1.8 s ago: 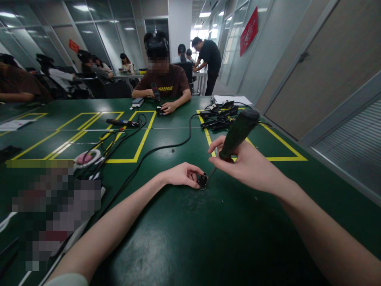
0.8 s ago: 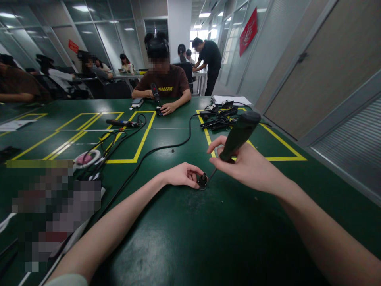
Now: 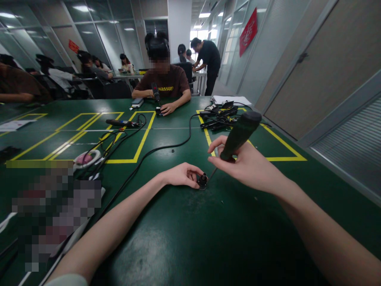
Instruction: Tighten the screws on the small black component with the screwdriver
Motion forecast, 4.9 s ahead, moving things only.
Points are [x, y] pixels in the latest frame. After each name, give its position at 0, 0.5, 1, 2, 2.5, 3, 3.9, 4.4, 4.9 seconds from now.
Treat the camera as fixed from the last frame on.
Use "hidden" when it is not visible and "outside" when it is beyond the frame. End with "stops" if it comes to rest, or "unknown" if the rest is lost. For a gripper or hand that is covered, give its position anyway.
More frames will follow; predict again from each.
dark green-handled screwdriver: [235, 141] [237, 142] [234, 141] [230, 139] [234, 141] [231, 139] [235, 141] [231, 140] [228, 139]

